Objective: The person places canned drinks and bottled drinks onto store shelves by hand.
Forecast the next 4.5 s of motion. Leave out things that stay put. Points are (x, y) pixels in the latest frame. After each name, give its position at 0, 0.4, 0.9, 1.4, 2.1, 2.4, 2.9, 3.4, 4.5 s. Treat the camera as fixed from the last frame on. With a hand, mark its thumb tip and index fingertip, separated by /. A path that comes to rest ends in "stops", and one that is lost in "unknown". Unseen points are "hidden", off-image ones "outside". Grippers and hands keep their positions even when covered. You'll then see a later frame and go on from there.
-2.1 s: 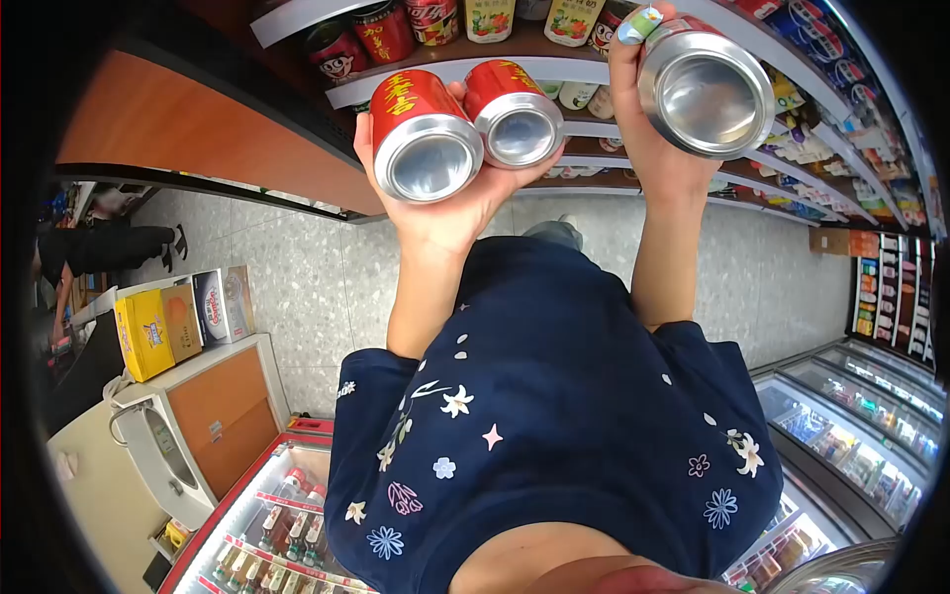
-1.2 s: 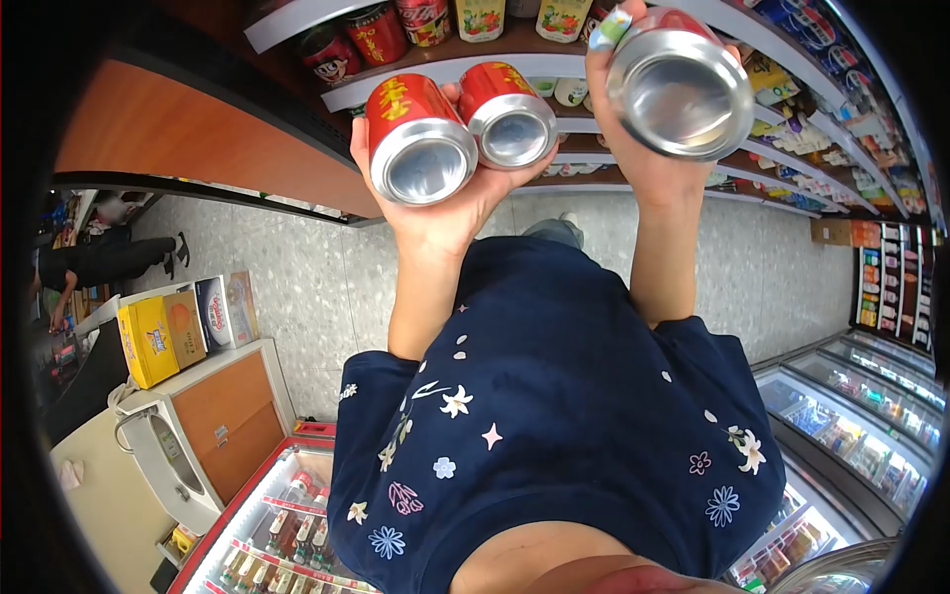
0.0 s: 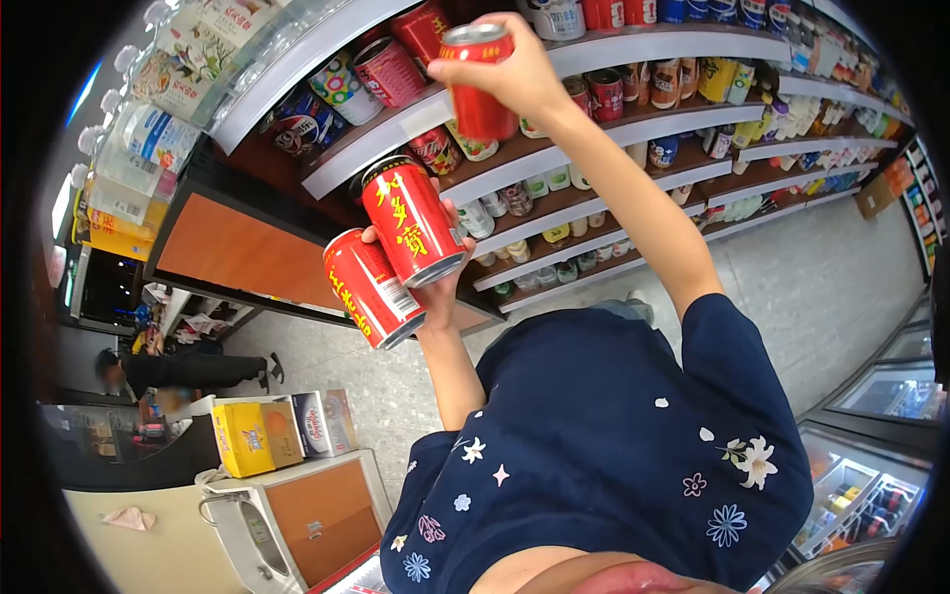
red Wanglaoji can: (373, 290) (373, 282) (378, 271) (399, 281) (405, 304) (404, 312) (407, 295) (415, 278) (426, 269)
red Jiaduobao can with black rim: (411, 223) (410, 217) (413, 211) (431, 222) (433, 251) (431, 257) (438, 245) (455, 231) (471, 228)
red herbal tea can: (481, 83) (496, 172) (496, 136) (489, 179) (514, 152) (490, 133) (500, 122) stops
left hand: (355, 259)/(358, 237) (357, 244)/(362, 230) (359, 246)/(374, 218) (359, 292)/(392, 239) (372, 314)/(400, 262) (370, 322)/(398, 270) (374, 302)/(404, 254) (379, 281)/(419, 238) (387, 271)/(440, 233)
right hand: (435, 76)/(476, 33) (452, 151)/(461, 125) (449, 134)/(467, 85) (455, 185)/(459, 135) (512, 179)/(509, 127) (497, 158)/(479, 117) (501, 126)/(507, 105) (443, 16)/(457, 1) (461, 20)/(479, 4)

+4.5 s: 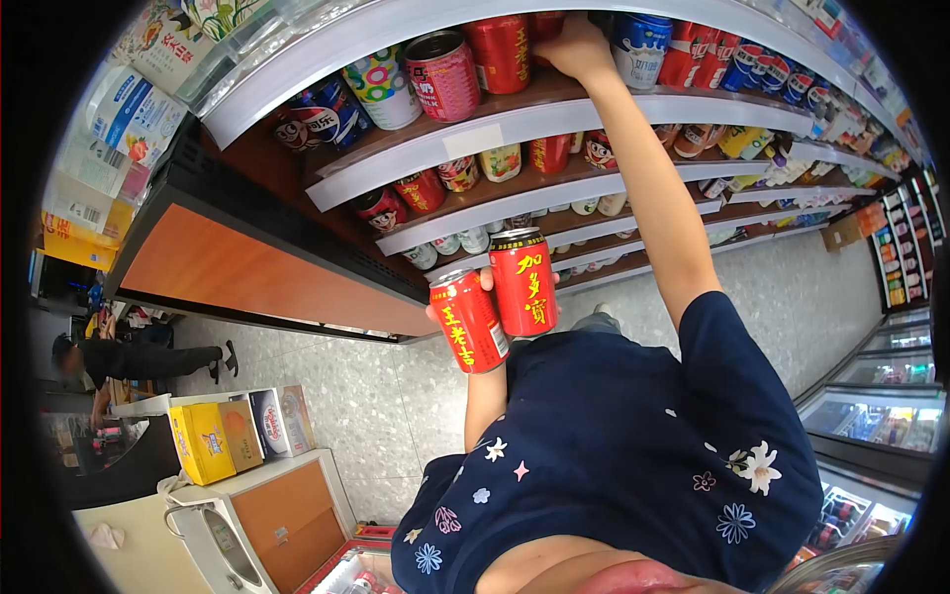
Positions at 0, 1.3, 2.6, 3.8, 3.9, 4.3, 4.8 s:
red Wanglaoji can: (469, 321) (488, 333) (507, 340) (496, 341) (495, 344) stops
red Jiaduobao can with black rim: (522, 282) (542, 298) (562, 306) (550, 304) (550, 307) stops
red Wanglaoji can: (549, 33) (630, 158) (707, 208) (644, 134) (643, 132) (657, 138) (600, 66)
left hand: (420, 317)/(488, 284) (433, 324)/(495, 302) (460, 333)/(523, 300) (447, 336)/(513, 304) stops
right hand: (529, 32)/(548, 16) (686, 142)/(595, 122) (757, 223)/(669, 169) (622, 161)/(666, 121) (640, 151)/(642, 119) (648, 141)/(654, 105) (580, 82)/(635, 34)

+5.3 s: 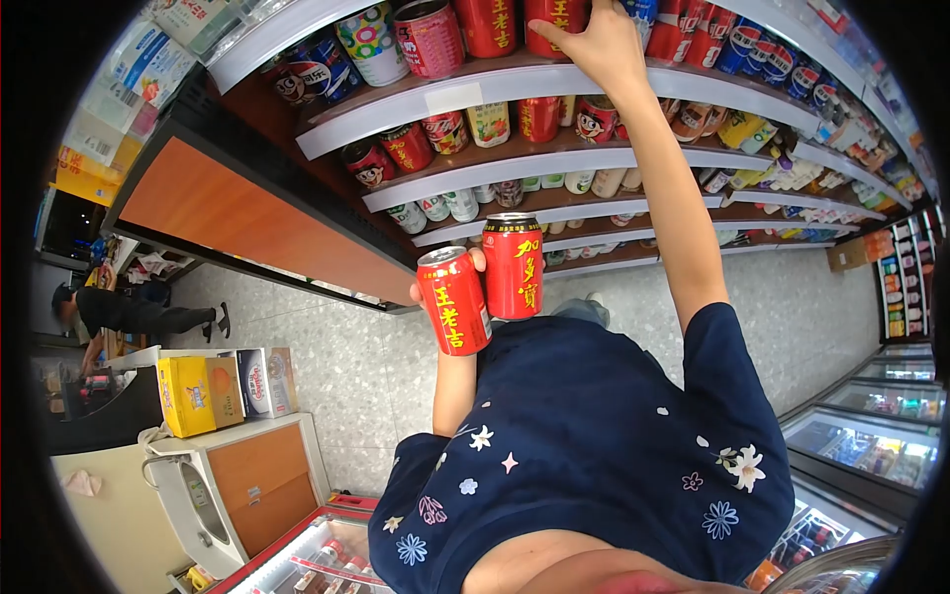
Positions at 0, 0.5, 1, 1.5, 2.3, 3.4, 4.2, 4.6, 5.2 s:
red Wanglaoji can: (453, 301) (449, 302) (439, 300) (444, 309) (442, 312) (435, 312) stops
red Jiaduobao can with black rim: (512, 266) (506, 267) (495, 264) (499, 271) (497, 274) (489, 271) (486, 266) stops
red Wanglaoji can: (487, 27) (487, 27) (487, 27) (485, 35) (514, 24) (515, 17) (528, 17) stops
left hand: (407, 288)/(475, 262) (403, 287)/(471, 261) (399, 285)/(478, 259) (394, 297)/(462, 266) (395, 299)/(460, 268) (385, 304)/(451, 270) (386, 296)/(453, 264) stops
right hand: (545, 21)/outside (554, 15)/outside (508, 16)/outside (471, 15)/outside (500, 8)/outside outside outside outside outside

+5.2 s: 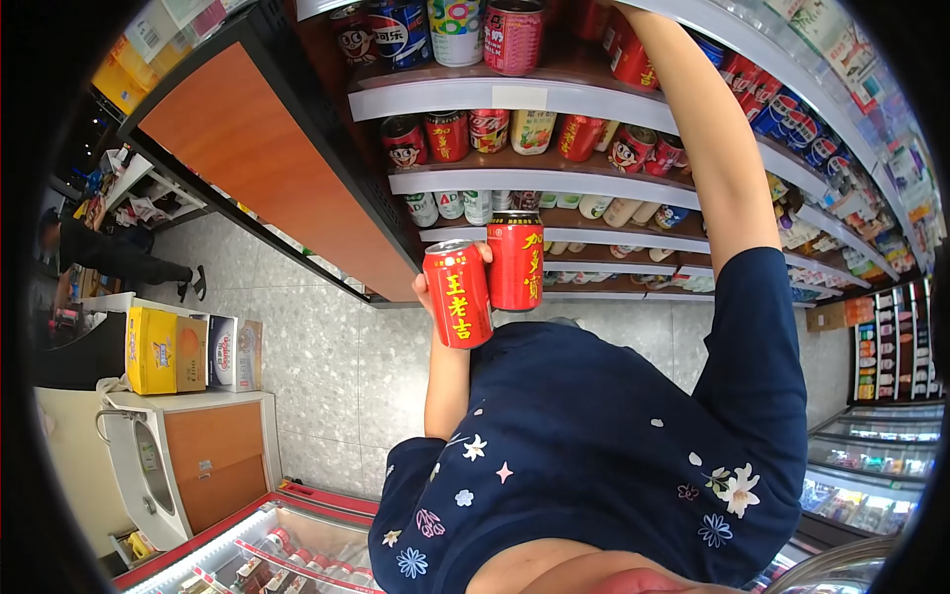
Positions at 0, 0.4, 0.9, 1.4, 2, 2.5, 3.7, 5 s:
red Wanglaoji can: (457, 294) (451, 295) (450, 293) (456, 290) (452, 287) (441, 282) (437, 283) (460, 292)
red Jiaduobao can with black rim: (515, 261) (509, 258) (505, 256) (512, 257) (504, 251) (490, 243) (480, 241) (510, 257)
left hand: (408, 277)/(478, 254) (397, 280)/(468, 251) (394, 277)/(465, 254) (404, 273)/(470, 250) (400, 272)/(469, 243) (392, 270)/(460, 240) (388, 273)/(452, 242) (411, 275)/(473, 251)

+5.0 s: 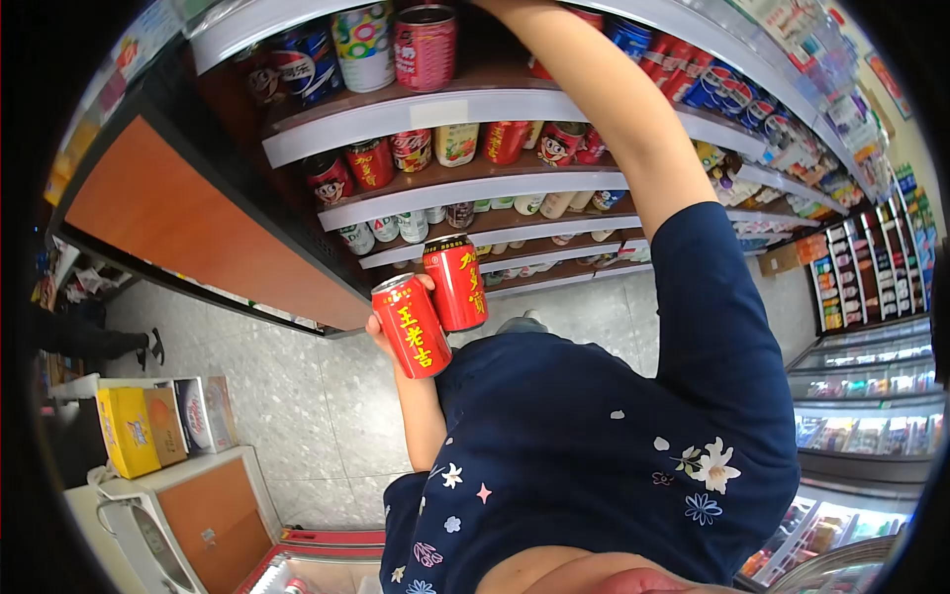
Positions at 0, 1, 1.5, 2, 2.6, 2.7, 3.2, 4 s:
red Wanglaoji can: (411, 327) (463, 298) (540, 277) (544, 297) (482, 292) (470, 291) (422, 314) (411, 302)
red Jiaduobao can with black rim: (454, 282) (522, 269) (591, 254) (589, 269) (540, 264) (528, 263) (486, 291) (477, 283)
left hand: (359, 321)/(415, 283) (410, 272)/(492, 259) (490, 252)/(564, 243) (500, 284)/(565, 261) (436, 268)/(500, 252) (420, 266)/(489, 253) (374, 284)/(449, 273) (360, 268)/(440, 269)
right hand: outside (846, 462)/(877, 450) (865, 340)/(910, 340) (713, 177)/(707, 164) (541, 119)/(547, 100) (509, 110)/(522, 87) (404, 74)/(462, 37) (442, 59)/(462, 28)

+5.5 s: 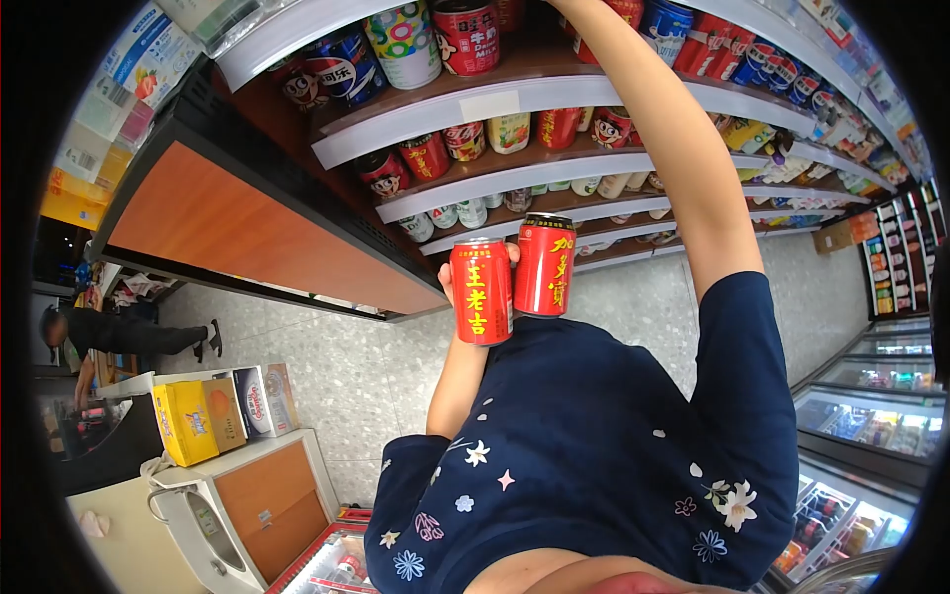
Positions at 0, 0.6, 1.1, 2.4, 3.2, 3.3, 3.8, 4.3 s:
red Wanglaoji can: (482, 291) (467, 290) (462, 287) (465, 271) (534, 211) (536, 210) (591, 222) (589, 223)
red Jiaduobao can with black rim: (543, 266) (526, 259) (522, 256) (526, 231) (582, 146) (580, 147) (586, 138) (611, 140)
pink-red Wangzai milk can with cartoon face: (468, 36) (468, 36) (468, 36) (619, 121) (642, 252) (642, 245) (653, 233) (680, 239)
left hand: (433, 263)/(507, 253) (418, 268)/(489, 250) (412, 264)/(485, 247) (411, 255)/(491, 229) (459, 196)/(539, 145) (474, 200)/(543, 147) (600, 223)/(596, 161) (601, 209)/(601, 172)
right hand: outside outside outside (652, 112)/(597, 94) (688, 245)/(593, 186) (686, 236)/(592, 182) (694, 225)/(618, 190) (737, 238)/(647, 200)

